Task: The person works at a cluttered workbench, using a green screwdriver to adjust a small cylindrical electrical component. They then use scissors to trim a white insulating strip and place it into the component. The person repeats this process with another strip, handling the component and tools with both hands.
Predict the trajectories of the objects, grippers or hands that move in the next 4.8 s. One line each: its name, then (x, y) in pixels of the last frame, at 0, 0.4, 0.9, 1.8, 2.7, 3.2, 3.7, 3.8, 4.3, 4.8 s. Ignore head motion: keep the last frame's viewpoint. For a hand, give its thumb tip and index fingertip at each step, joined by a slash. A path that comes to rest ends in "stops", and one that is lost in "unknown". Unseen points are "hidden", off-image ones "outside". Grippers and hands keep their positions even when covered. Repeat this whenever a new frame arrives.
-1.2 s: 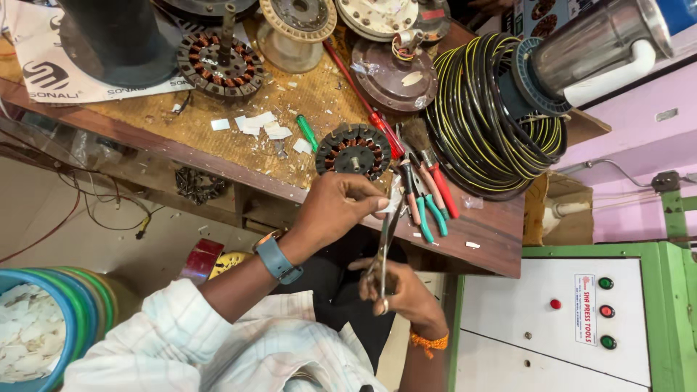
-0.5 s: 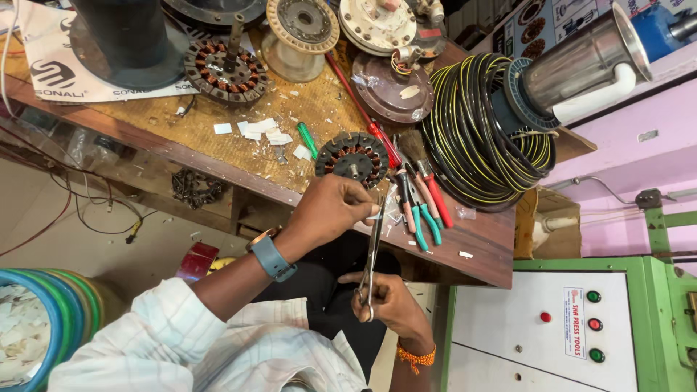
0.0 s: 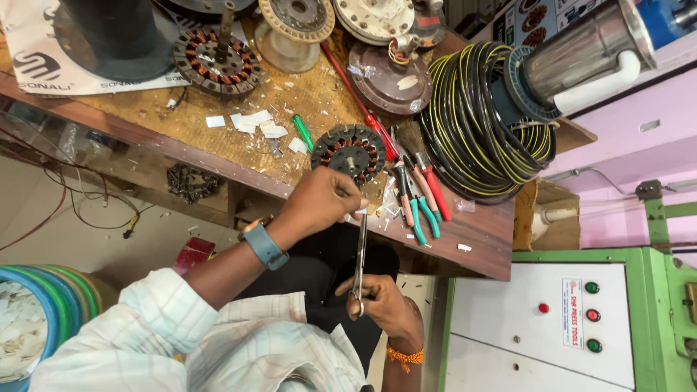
metal scissors: (360, 259) (464, 237) (456, 198) (462, 204) stops
white insulating strip: (363, 209) (365, 220) (396, 254) (402, 244) (393, 228) (389, 220) hidden hidden hidden hidden
left hand: (364, 201)/(358, 205) (359, 218)/(361, 218) (391, 251)/(389, 247) (398, 248)/(400, 249) (391, 238)/(394, 227) (389, 197)/(389, 196) (357, 207)/(366, 222) (378, 237)/(379, 236) (381, 268)/(389, 252) (386, 264)/(382, 254)
right hand: (348, 307)/(340, 292) (454, 274)/(457, 252) (462, 218)/(456, 204) (404, 254)/(409, 247) (398, 222)/(396, 215) (402, 213)/(397, 197) (389, 232)/(402, 198) (388, 237)/(407, 205) (390, 260)/(415, 209) (389, 261)/(396, 236)

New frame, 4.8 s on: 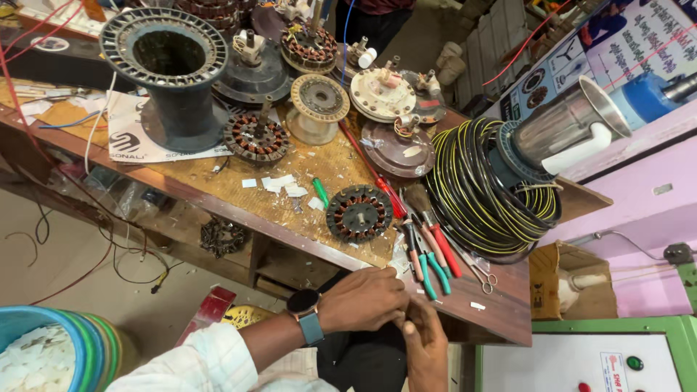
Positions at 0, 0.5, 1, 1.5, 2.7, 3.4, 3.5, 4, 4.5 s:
white insulating strip: hidden hidden (404, 304) hidden hidden (392, 276) (392, 280) (420, 285) (445, 289)
left hand: (401, 318)/(397, 307) (392, 330)/(384, 321) (404, 303)/(399, 298) (388, 321)/(394, 311) (390, 282)/(385, 271) (387, 279)/(387, 267) (387, 289)/(394, 272) (397, 308)/(398, 287) (374, 212)/(367, 175)
right hand: (405, 318)/(411, 294) (393, 319)/(391, 303) (410, 307)/(409, 298) (395, 323)/(405, 315) (403, 280)/(401, 274) (395, 281)/(399, 278) (399, 285)/(402, 282) (404, 302)/(405, 294) (447, 293)/(448, 288)

